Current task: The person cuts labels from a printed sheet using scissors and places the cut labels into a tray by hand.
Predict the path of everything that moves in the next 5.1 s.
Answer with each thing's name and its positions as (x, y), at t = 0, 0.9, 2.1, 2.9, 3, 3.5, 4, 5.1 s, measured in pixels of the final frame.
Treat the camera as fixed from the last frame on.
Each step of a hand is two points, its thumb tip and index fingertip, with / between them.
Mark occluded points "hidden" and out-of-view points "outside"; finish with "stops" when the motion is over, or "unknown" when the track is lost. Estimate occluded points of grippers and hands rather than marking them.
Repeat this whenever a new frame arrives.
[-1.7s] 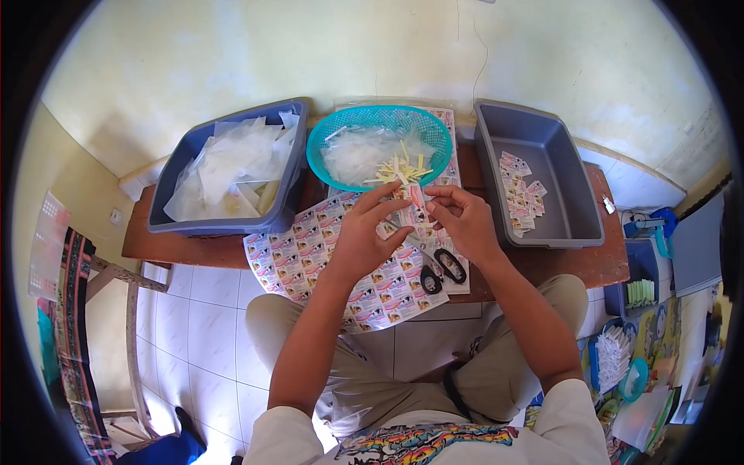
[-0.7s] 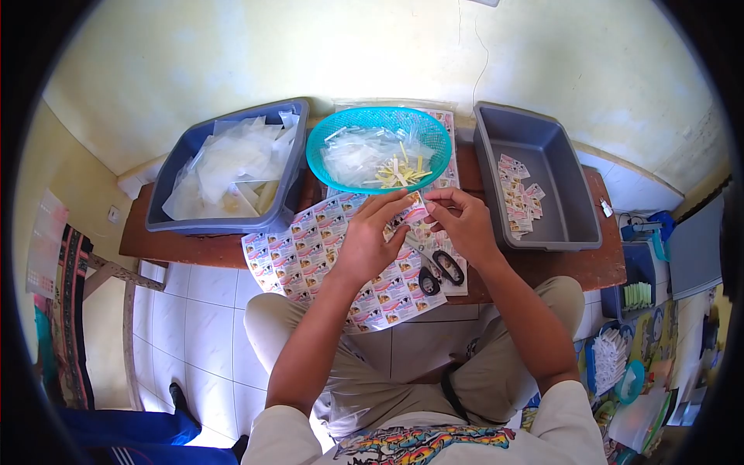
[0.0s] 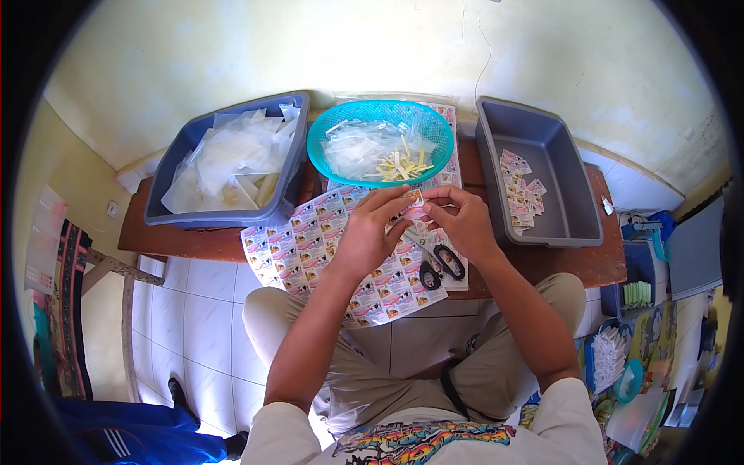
black-handled scissors: (429, 253) (423, 251) (436, 228) (425, 203) (423, 204) (425, 207) stops
small stack of pink labels: (416, 206) (393, 230) (389, 186) (397, 165) (396, 165) (400, 169) stops
left hand: (409, 222)/(415, 197) (393, 244)/(392, 222) (384, 202)/(383, 177) (392, 182)/(393, 155) (393, 183)/(394, 155) (396, 188)/(399, 159) stops
right hand: (425, 205)/(422, 196) (430, 272)/(427, 241) (440, 265)/(440, 220) (421, 230)/(421, 189) stops

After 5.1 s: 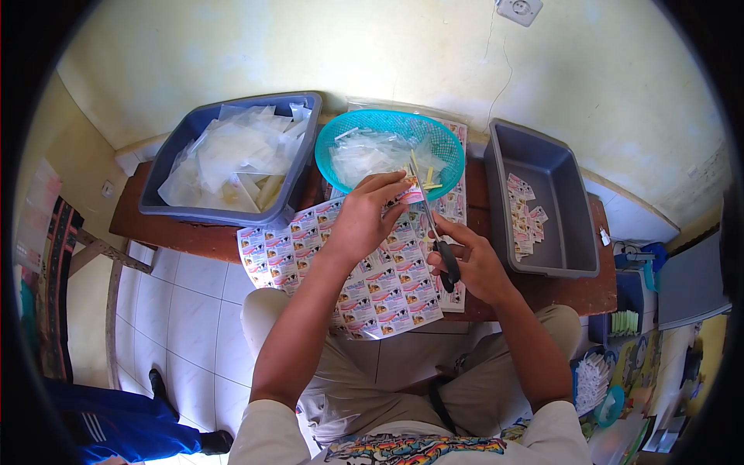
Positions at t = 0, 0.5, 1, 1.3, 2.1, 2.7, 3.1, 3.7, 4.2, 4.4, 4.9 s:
black-handled scissors: (437, 237) (437, 238) (437, 239) (436, 239) (437, 238) (437, 238) (438, 237) (437, 240) (429, 254) (427, 260) (422, 264)
small stack of pink labels: (412, 191) (411, 192) (411, 192) (410, 192) (410, 193) (409, 192) (410, 192) (403, 198) (396, 217) (398, 223) (404, 227)
left hand: (405, 208)/(413, 179) (404, 209)/(412, 179) (404, 209)/(412, 179) (405, 208)/(412, 179) (404, 209)/(413, 179) (405, 210)/(414, 180) (404, 210)/(412, 180) (399, 213)/(402, 184) (390, 228)/(392, 201) (391, 233)/(393, 206) (399, 235)/(397, 209)

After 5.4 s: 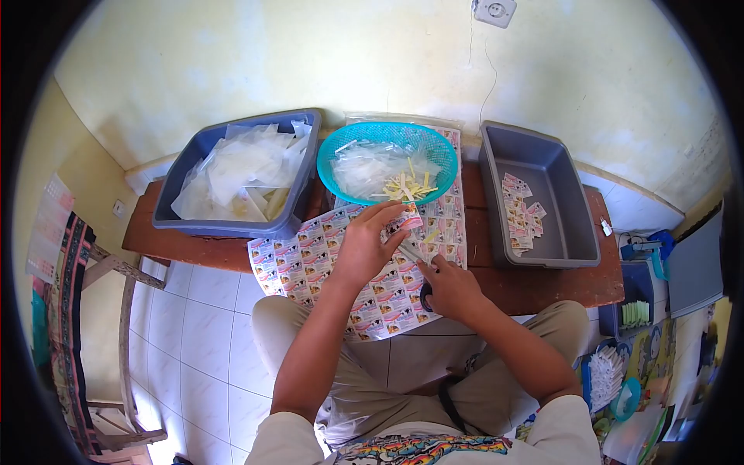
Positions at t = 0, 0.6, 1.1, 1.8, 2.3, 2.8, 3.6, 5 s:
small stack of pink labels: (409, 219) (457, 204) (515, 207) (526, 225) (519, 219) stops
left hand: (406, 233)/(404, 205) (460, 222)/(466, 188) (524, 219)/(530, 189) (532, 228)/(535, 213) (533, 234)/(533, 218) (530, 216)/(532, 201) (419, 228)/(416, 207) (369, 282)/(364, 252)
right hand: (431, 298)/(423, 262) (485, 216)/(485, 193) (539, 210)/(536, 198) (549, 221)/(549, 209) (552, 224)/(553, 211) (548, 211)/(548, 197) (451, 229)/(448, 206) (390, 270)/(383, 246)

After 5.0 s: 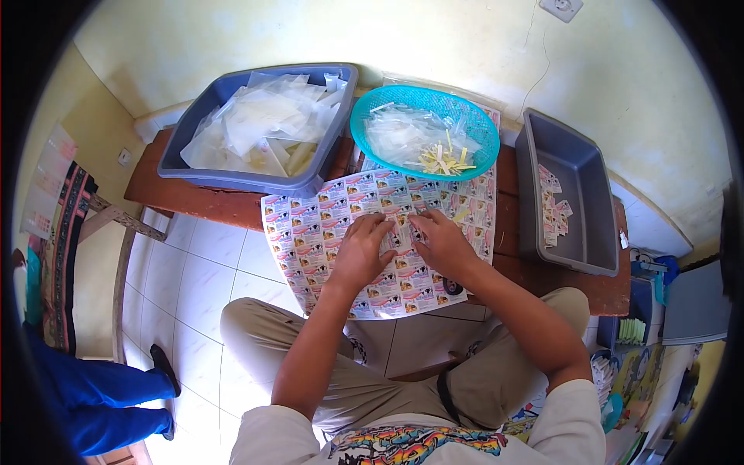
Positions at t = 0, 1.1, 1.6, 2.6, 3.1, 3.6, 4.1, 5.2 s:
black-handled scissors: (446, 277) (446, 277) (446, 277) (452, 262) (452, 257) (484, 244) (503, 239) (496, 245)
strip of pink printed labels: (402, 234) (437, 227) (460, 225) (426, 225) (427, 218) (453, 189) (469, 158) (479, 183)
left hand: (392, 255)/(392, 223) (422, 253)/(431, 218) (440, 254)/(453, 221) (414, 251)/(416, 219) (416, 245)/(416, 213) (436, 219)/(441, 183) (456, 187)/(459, 152) (462, 213)/(467, 176)
right hand: (417, 245)/(412, 218) (456, 223)/(458, 200) (479, 222)/(483, 197) (452, 275)/(465, 235) (460, 274)/(459, 244) (488, 281)/(489, 236) (496, 280)/(507, 226) (488, 269)/(494, 215)

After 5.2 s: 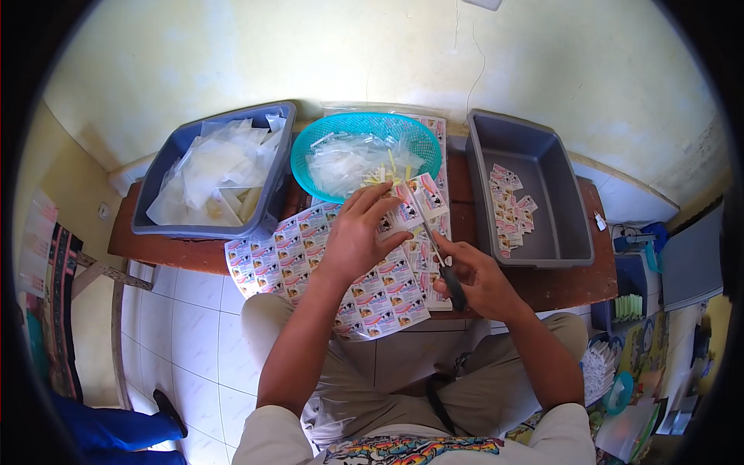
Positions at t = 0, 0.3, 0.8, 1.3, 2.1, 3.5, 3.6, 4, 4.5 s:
black-handled scissors: (442, 262) (439, 267) (434, 272) (433, 274) (427, 276) (427, 279) (427, 279) (428, 280) (423, 285)
strip of pink printed labels: (414, 202) (412, 208) (406, 214) (405, 215) (402, 226) (404, 232) (403, 232) (402, 232) (395, 241)
left hand: (402, 236)/(399, 199) (398, 242)/(398, 205) (395, 246)/(395, 209) (393, 247)/(393, 211) (393, 258)/(392, 222) (396, 264)/(395, 230) unknown
right hand: (432, 289)/(433, 232) (431, 294)/(431, 239) (427, 301)/(426, 246) (425, 302)/(424, 247) (421, 306)/(420, 251) (420, 306)/(422, 255) (419, 306)/(421, 255) (420, 307)/(421, 256) (415, 309)/(415, 261)

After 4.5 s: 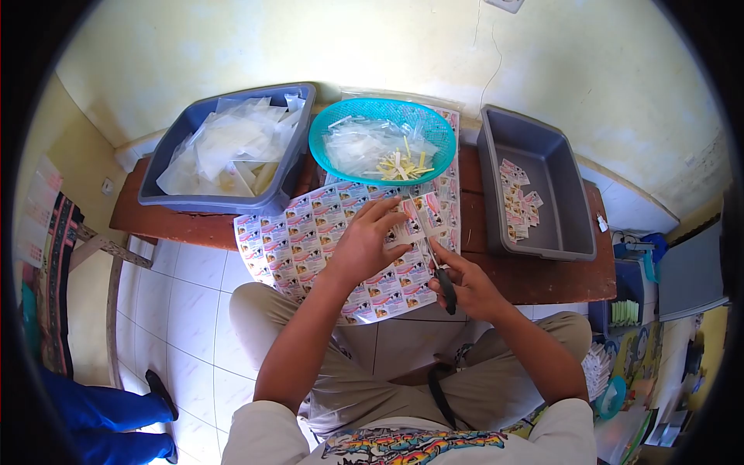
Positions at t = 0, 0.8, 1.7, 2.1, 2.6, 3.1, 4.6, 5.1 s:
black-handled scissors: (436, 264) (419, 259) (408, 260) (421, 274) (421, 274) (421, 274) (421, 274) (416, 268)
strip of pink printed labels: (410, 220) (381, 239) (377, 241) (400, 232) (407, 237) (410, 234) (399, 241) (375, 250)
left hand: (405, 248)/(406, 216) (381, 260)/(378, 231) (383, 258)/(377, 234) (386, 242)/(398, 225) (388, 251)/(401, 237) (393, 248)/(403, 233) (392, 260)/(393, 234) (373, 265)/(370, 242)
right hand: (427, 287)/(428, 241) (428, 291)/(416, 251) (422, 289)/(407, 256) (419, 267)/(419, 242) (412, 245)/(423, 228) (420, 237)/(425, 220) (412, 240)/(412, 220) (421, 288)/(422, 252)

